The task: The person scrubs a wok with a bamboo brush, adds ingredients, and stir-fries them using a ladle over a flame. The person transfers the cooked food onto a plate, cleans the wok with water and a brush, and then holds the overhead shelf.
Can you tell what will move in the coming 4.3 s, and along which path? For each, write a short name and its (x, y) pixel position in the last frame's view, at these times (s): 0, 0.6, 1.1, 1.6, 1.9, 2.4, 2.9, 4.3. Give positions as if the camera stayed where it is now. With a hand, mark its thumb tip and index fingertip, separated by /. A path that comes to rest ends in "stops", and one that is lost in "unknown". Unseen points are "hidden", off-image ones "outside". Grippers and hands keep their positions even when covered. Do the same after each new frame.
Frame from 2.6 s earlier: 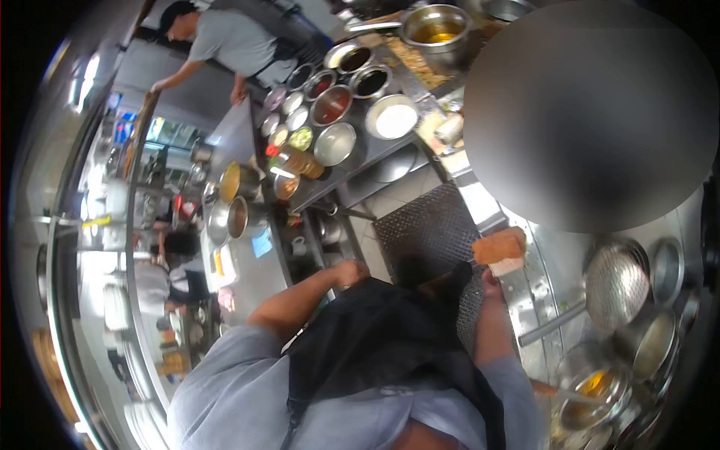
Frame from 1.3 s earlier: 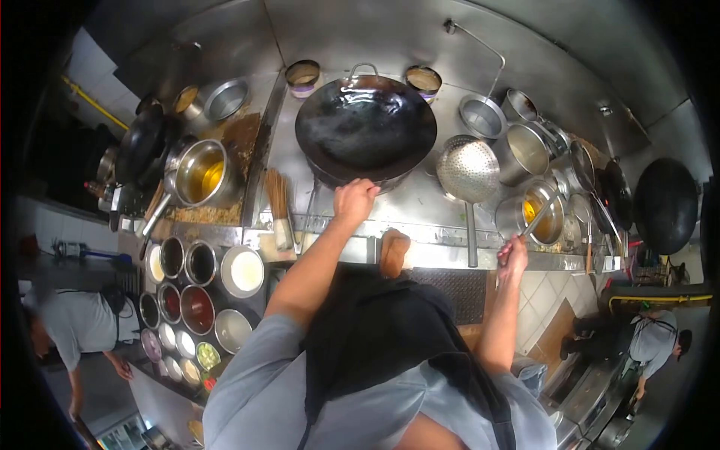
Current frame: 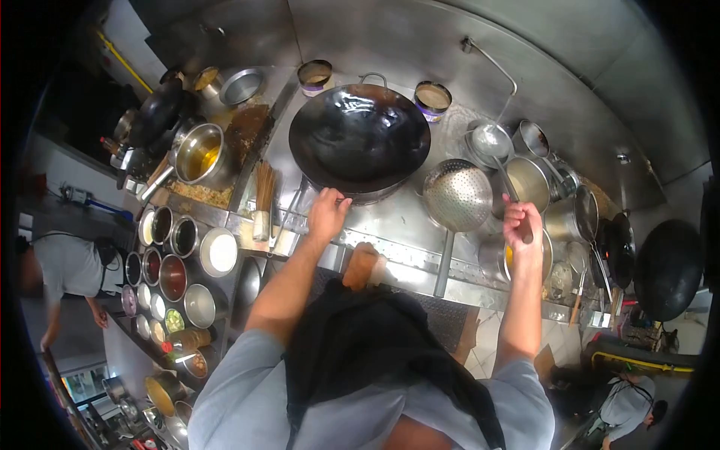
long steel ladle with wooden grip: (505, 177) (428, 209) (493, 168) (491, 164) (503, 170) (474, 183) (447, 202) hidden
left hand: (348, 199)/(340, 198) (347, 198)/(339, 196) (302, 249)/(302, 239) (288, 341)/(287, 338) (292, 328)/(290, 322) (291, 287)/(292, 286) (284, 314)/(285, 312) (282, 311)/(285, 310)
right hand: (519, 201)/(507, 194) (455, 271)/(438, 258) (485, 221)/(483, 212) (495, 167)/(494, 168) (516, 183)/(506, 179) (509, 230)/(485, 218) (455, 256)/(450, 241) (497, 231)/(521, 221)

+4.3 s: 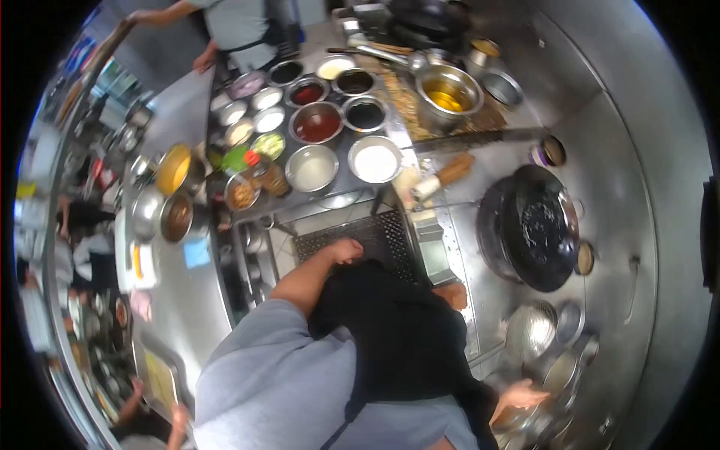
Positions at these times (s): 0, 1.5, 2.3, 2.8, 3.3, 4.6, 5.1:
left hand: (360, 252)/(361, 253) (121, 437)/(114, 429) unknown
right hand: (533, 378)/(550, 389) (176, 199)/(162, 174) unknown

